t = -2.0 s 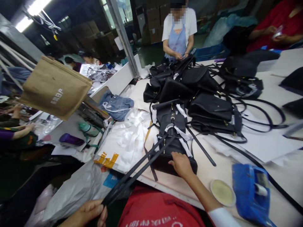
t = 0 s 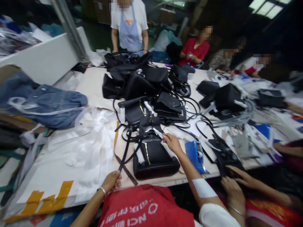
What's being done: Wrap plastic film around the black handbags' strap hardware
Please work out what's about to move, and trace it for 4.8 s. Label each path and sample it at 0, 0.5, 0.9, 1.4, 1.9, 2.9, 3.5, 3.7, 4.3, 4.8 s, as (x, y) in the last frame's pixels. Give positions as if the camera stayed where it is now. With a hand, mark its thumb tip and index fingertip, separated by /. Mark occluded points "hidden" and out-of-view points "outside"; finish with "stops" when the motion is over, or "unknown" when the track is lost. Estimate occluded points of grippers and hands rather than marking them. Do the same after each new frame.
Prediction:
clear plastic sleeve: hidden hidden hidden (86, 181) (81, 184) (86, 173) (88, 172) (88, 179) (94, 169) (96, 166)
left hand: (126, 169)/(123, 177) (126, 173)/(123, 184) (87, 182)/(79, 178) (79, 172)/(75, 175) (82, 168)/(84, 175) (87, 167)/(89, 171) (88, 167)/(88, 169) (80, 169)/(79, 170) (96, 169)/(94, 168) (99, 159)/(97, 162)
right hand: (165, 137)/(165, 136) (184, 178)/(184, 170) (173, 159)/(173, 158) (86, 184)/(93, 185) (76, 197)/(80, 177) (80, 187)/(88, 171) (91, 176)/(90, 172) (94, 174)/(95, 178) (99, 164)/(101, 170) (117, 150)/(118, 149)

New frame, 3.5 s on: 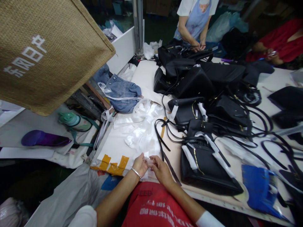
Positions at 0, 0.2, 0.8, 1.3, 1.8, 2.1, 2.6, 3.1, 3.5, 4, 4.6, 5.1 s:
clear plastic sleeve: (147, 159) (148, 165) (154, 159) (155, 157) (158, 152) (159, 152) (161, 153) (161, 153) (159, 151) (159, 149) (161, 148) (163, 142)
left hand: (145, 154)/(146, 156) (141, 154)/(140, 154) (158, 160)/(155, 159) (159, 151)/(156, 153) (161, 149)/(159, 150) (162, 149)/(159, 150) (163, 148)/(161, 150) (163, 146)/(160, 149) (162, 144)/(159, 147) (165, 142)/(161, 145) (163, 145)/(162, 144) (168, 142)/(166, 144)
right hand: (152, 164)/(150, 160) (154, 164)/(154, 167) (158, 156)/(159, 161) (167, 146)/(168, 145) (170, 141)/(171, 144) (168, 143)/(169, 146) (166, 145)/(168, 149) (170, 138)/(168, 137) (167, 139)/(168, 141) (171, 136)/(170, 138) (169, 142)/(169, 144) (175, 140)/(174, 142)

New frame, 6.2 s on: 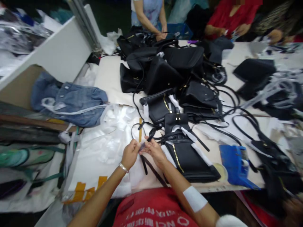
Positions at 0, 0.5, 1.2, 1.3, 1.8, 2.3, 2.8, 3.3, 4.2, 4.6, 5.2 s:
black leather backpack with long straps: (188, 155) (187, 158) (187, 158) (187, 158) (187, 158) (187, 158) (187, 158) (187, 158) (186, 155) (185, 160) (185, 161)
clear plastic sleeve: (142, 146) (114, 130) stops
clear plastic sleeve: hidden hidden (120, 177) (121, 176) (122, 181) (127, 179) (128, 179) (129, 180) (126, 178) stops
left hand: (141, 144)/(140, 148) (117, 164)/(118, 163) (118, 183)/(115, 181) (121, 183)/(118, 183) (114, 180)/(115, 183) (124, 185)/(125, 186) (128, 182)/(128, 181) (127, 182)/(129, 178) (123, 177)/(124, 178) stops
right hand: (145, 144)/(145, 141) (147, 142)/(150, 140) (120, 191)/(127, 186) (121, 194)/(127, 185) (127, 185)/(131, 187) (133, 183)/(134, 183) (131, 179)/(133, 184) (129, 178)/(133, 182) (140, 166)/(142, 165) (135, 164)/(140, 165) (134, 166)/(140, 167)

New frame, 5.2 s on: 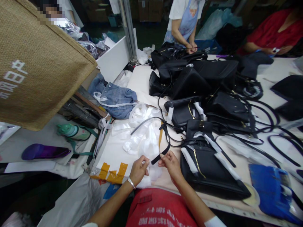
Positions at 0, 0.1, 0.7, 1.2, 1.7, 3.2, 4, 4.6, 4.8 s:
black leather backpack with long straps: (210, 166) (210, 167) (211, 166) (212, 165) (213, 167) (234, 162) (221, 151) (220, 144) (219, 147)
clear plastic sleeve: (150, 166) (151, 166) (152, 165) (153, 164) (152, 160) (187, 147) (185, 132) (184, 125) (182, 127)
left hand: (149, 161)/(149, 164) (150, 161)/(149, 164) (151, 161)/(150, 160) (153, 161)/(150, 161) (151, 156)/(149, 157) (189, 146)/(187, 149) (184, 131)/(184, 133) (186, 122)/(183, 124) (180, 128)/(179, 125)
right hand: (162, 155)/(165, 158) (162, 155)/(165, 158) (162, 156)/(164, 159) (162, 154)/(164, 157) (162, 152)/(163, 153) (207, 148)/(205, 142) (200, 131)/(198, 128) (192, 122)/(194, 123) (194, 121)/(196, 123)

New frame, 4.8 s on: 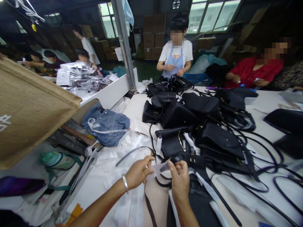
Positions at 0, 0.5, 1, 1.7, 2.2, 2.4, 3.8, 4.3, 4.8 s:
black leather backpack with long straps: (199, 201) (197, 199) (193, 192) (181, 174) (184, 166) (185, 166) outside outside outside
clear plastic sleeve: (158, 169) (159, 170) (151, 173) (138, 172) (121, 157) (120, 159) outside outside outside
left hand: (155, 171)/(156, 165) (158, 171)/(159, 171) (151, 170)/(150, 173) (136, 168)/(138, 171) (135, 150)/(136, 151) (136, 149)/(137, 150) outside outside outside
right hand: (171, 163)/(174, 165) (167, 164)/(170, 165) (164, 163)/(161, 163) (150, 162)/(148, 160) (145, 158)/(144, 158) (146, 165)/(147, 166) unknown

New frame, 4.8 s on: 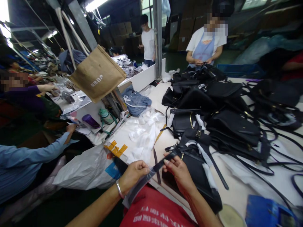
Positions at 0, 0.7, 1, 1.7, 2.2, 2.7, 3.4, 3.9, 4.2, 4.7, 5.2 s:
black leather backpack with long straps: (194, 169) (191, 166) (188, 162) (197, 165) (199, 166) (195, 167) (199, 160) (198, 159) (199, 157) (199, 160) (197, 159)
clear plastic sleeve: (139, 185) (143, 163) (145, 160) (157, 161) (168, 161) (165, 153) (173, 149) (173, 148) (173, 146) (177, 149) (172, 151)
left hand: (150, 169)/(148, 171) (146, 156)/(144, 160) (148, 153)/(146, 157) (156, 157)/(154, 160) (166, 155)/(165, 158) (162, 151)/(162, 154) (173, 145)/(172, 147) (170, 146)/(171, 147) (173, 142)/(171, 146) (175, 150)/(173, 152) (175, 153)/(173, 154)
right hand: (167, 161)/(165, 155) (164, 150)/(161, 148) (159, 150)/(155, 149) (174, 151)/(170, 150) (173, 157)/(170, 160) (175, 151)/(171, 152) (179, 150)/(175, 150) (183, 151)/(181, 153) (184, 147)/(181, 150) (180, 149)/(178, 152) (179, 151)/(175, 151)

